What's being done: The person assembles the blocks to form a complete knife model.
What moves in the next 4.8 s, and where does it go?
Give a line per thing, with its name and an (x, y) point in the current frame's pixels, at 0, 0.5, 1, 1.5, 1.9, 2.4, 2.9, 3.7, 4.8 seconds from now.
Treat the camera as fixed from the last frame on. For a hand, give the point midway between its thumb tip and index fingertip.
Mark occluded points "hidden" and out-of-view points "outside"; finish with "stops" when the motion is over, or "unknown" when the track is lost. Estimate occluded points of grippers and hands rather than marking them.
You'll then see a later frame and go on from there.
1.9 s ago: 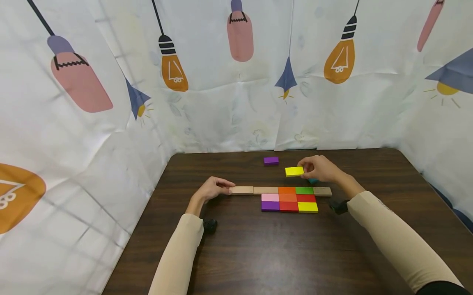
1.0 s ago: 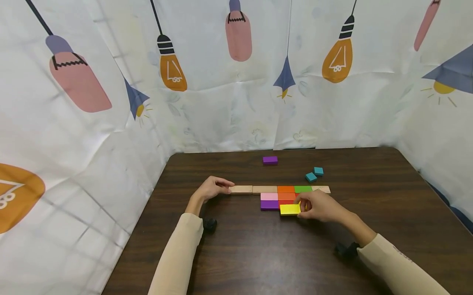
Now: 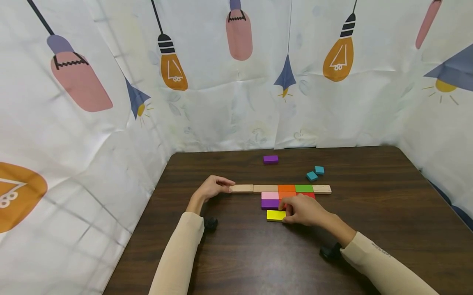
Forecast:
purple rectangular block: (271, 159) (271, 159) (271, 159) (271, 159) (271, 159) (271, 159) (271, 159) (278, 165) (297, 188)
right hand: (276, 219) (272, 218) (270, 217) (269, 216) (272, 203) (277, 166) (269, 157) (276, 166) (299, 190)

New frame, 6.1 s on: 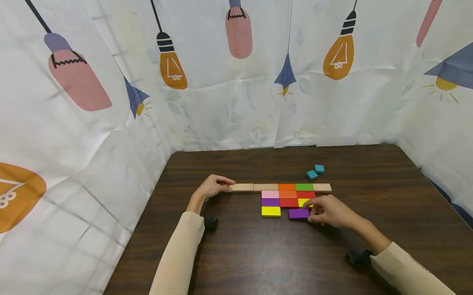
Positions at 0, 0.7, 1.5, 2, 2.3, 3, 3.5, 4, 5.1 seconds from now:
small teal square block: (319, 169) (319, 169) (319, 169) (319, 169) (319, 169) (319, 169) (320, 168) (325, 168) (323, 195)
right hand: (300, 217) (293, 216) (290, 215) (290, 213) (305, 190) (319, 169) (316, 170) (322, 170) (321, 199)

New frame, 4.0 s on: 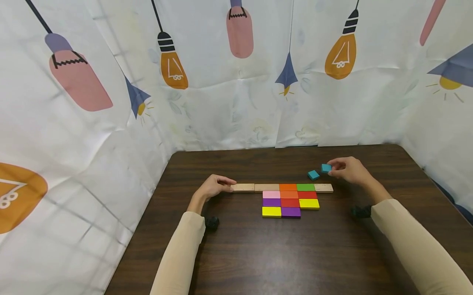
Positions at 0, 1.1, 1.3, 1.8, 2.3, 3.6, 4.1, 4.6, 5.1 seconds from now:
small teal square block: (327, 168) (324, 196) stops
small teal square block: (313, 175) (313, 175) (313, 175) (313, 175) (313, 175) (313, 175) (314, 175) (323, 172) (330, 186)
right hand: (324, 170) (322, 199) (322, 199) (320, 198) (319, 198) (311, 174) (311, 175) (321, 174) (329, 188)

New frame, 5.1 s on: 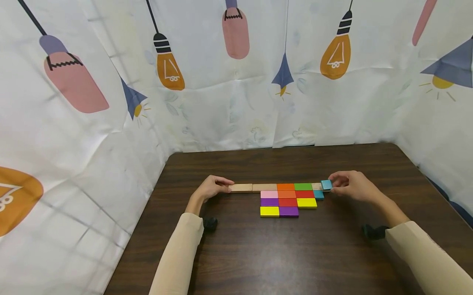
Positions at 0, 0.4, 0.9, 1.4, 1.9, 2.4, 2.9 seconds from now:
small teal square block: (327, 185) (320, 202) (311, 211) (309, 212) (307, 213) stops
right hand: (326, 187) (318, 205) (310, 215) (307, 217) (306, 215) stops

